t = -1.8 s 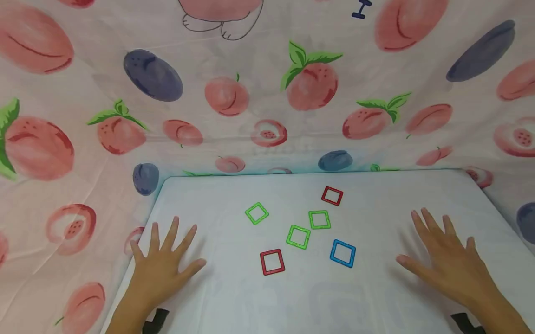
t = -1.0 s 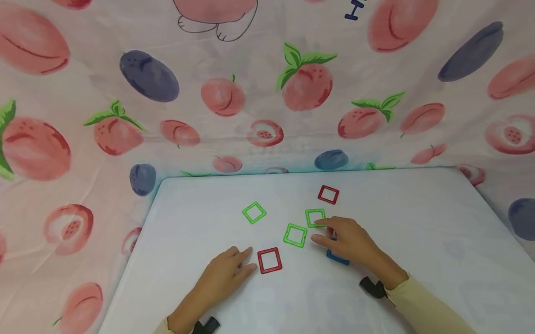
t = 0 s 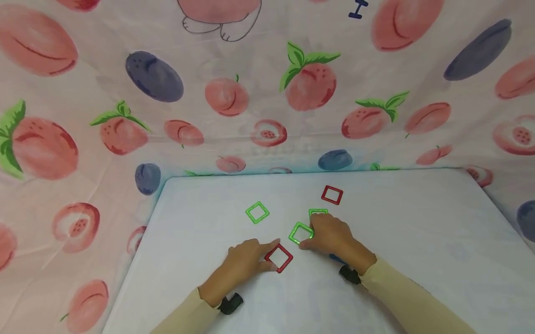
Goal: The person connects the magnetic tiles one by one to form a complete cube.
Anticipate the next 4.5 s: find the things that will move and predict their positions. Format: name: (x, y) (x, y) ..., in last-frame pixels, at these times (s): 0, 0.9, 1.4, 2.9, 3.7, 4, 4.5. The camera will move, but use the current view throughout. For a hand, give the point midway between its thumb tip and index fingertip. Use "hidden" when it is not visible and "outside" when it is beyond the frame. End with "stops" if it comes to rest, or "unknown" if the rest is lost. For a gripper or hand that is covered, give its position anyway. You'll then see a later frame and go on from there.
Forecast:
red square magnetic tile: (279, 258) (286, 253) (289, 250) (290, 249) stops
green square magnetic tile: (302, 235) (304, 235) (302, 235) (295, 235) (290, 237) stops
left hand: (280, 255) (285, 248) (288, 246) (285, 237) stops
right hand: (308, 241) (309, 233) (305, 233) (301, 236) (296, 233) (294, 230) (313, 212)

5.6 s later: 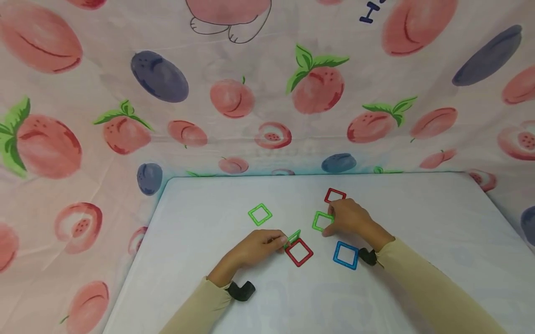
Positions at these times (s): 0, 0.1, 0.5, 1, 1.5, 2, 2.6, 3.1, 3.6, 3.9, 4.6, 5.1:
green square magnetic tile: (293, 238) (293, 239) (292, 239) (292, 240) (292, 240) (292, 238) (291, 239) (289, 244) (288, 247) stops
green square magnetic tile: (323, 222) (322, 222) (321, 222) (321, 227) (314, 237) (306, 238) (305, 237) (300, 238) stops
right hand: (328, 226) (328, 226) (327, 226) (323, 225) (316, 236) (309, 239) (309, 237) (309, 238) (306, 239) stops

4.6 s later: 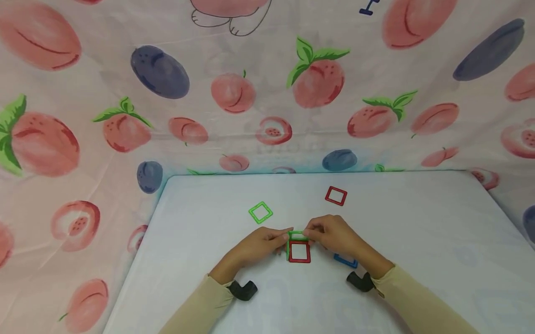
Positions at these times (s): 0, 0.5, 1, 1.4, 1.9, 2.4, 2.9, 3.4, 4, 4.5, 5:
green square magnetic tile: (288, 246) (288, 246) (289, 246) (289, 246) (289, 247) (288, 248) (289, 247) (291, 249) (293, 252) stops
blue square magnetic tile: (346, 257) (346, 257) (346, 257) (346, 257) (346, 257) (349, 251) (343, 243) (335, 241) (321, 242) (314, 241) (313, 240)
right hand: (306, 236) (305, 236) (304, 232) (321, 229) (349, 240) (352, 244) (348, 242) (338, 242) (324, 245) (316, 245) (316, 243)

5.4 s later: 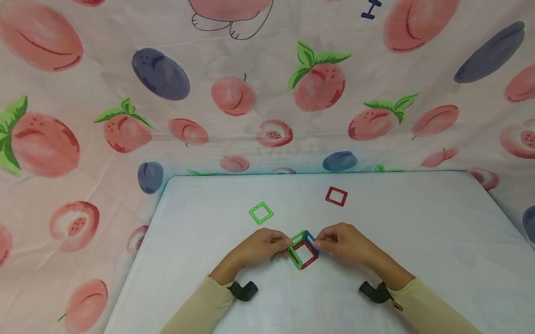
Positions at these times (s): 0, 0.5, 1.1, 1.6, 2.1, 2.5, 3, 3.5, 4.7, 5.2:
blue square magnetic tile: (312, 242) (309, 240) (303, 236) stops
red square magnetic tile: (337, 196) (337, 196) (337, 196) (337, 196) (337, 196) (335, 195) (334, 196) (331, 216) (321, 247) (316, 247)
right hand: (316, 245) (314, 239) (308, 234) (306, 230) (316, 214) (331, 203) (332, 203) (332, 226) (318, 244) (311, 241)

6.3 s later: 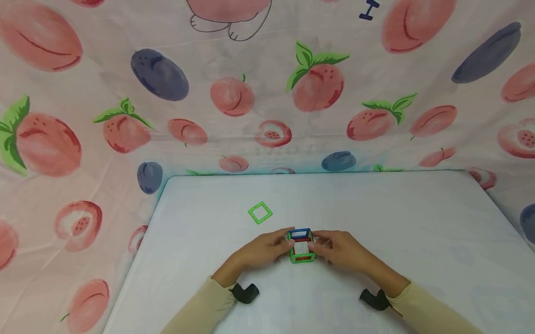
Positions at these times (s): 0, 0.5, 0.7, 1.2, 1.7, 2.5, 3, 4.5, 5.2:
green square magnetic tile: (261, 212) (261, 212) (261, 212) (261, 212) (261, 212) (261, 212) (261, 212) (317, 221) (300, 247)
left hand: (297, 236) (297, 239) (295, 242) (293, 245) (295, 236) (300, 246) (297, 241) (299, 242) (297, 247)
right hand: (310, 239) (310, 240) (310, 241) (308, 236) (306, 233) (305, 233) (306, 224) (324, 229) (310, 258)

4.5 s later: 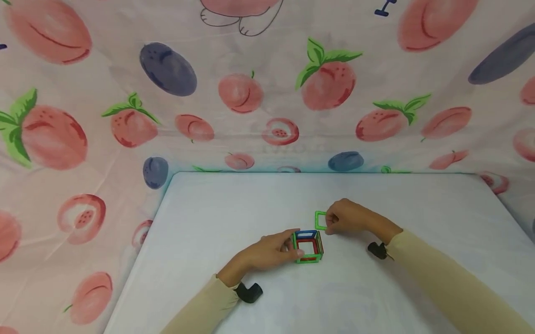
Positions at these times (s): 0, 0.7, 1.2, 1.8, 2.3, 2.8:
green square magnetic tile: (324, 221) (306, 247) stops
left hand: (304, 242) (302, 246) (299, 246) (302, 259) (300, 254) (298, 254)
right hand: (329, 229) (316, 258) (312, 251) (316, 253) (314, 253) (317, 235)

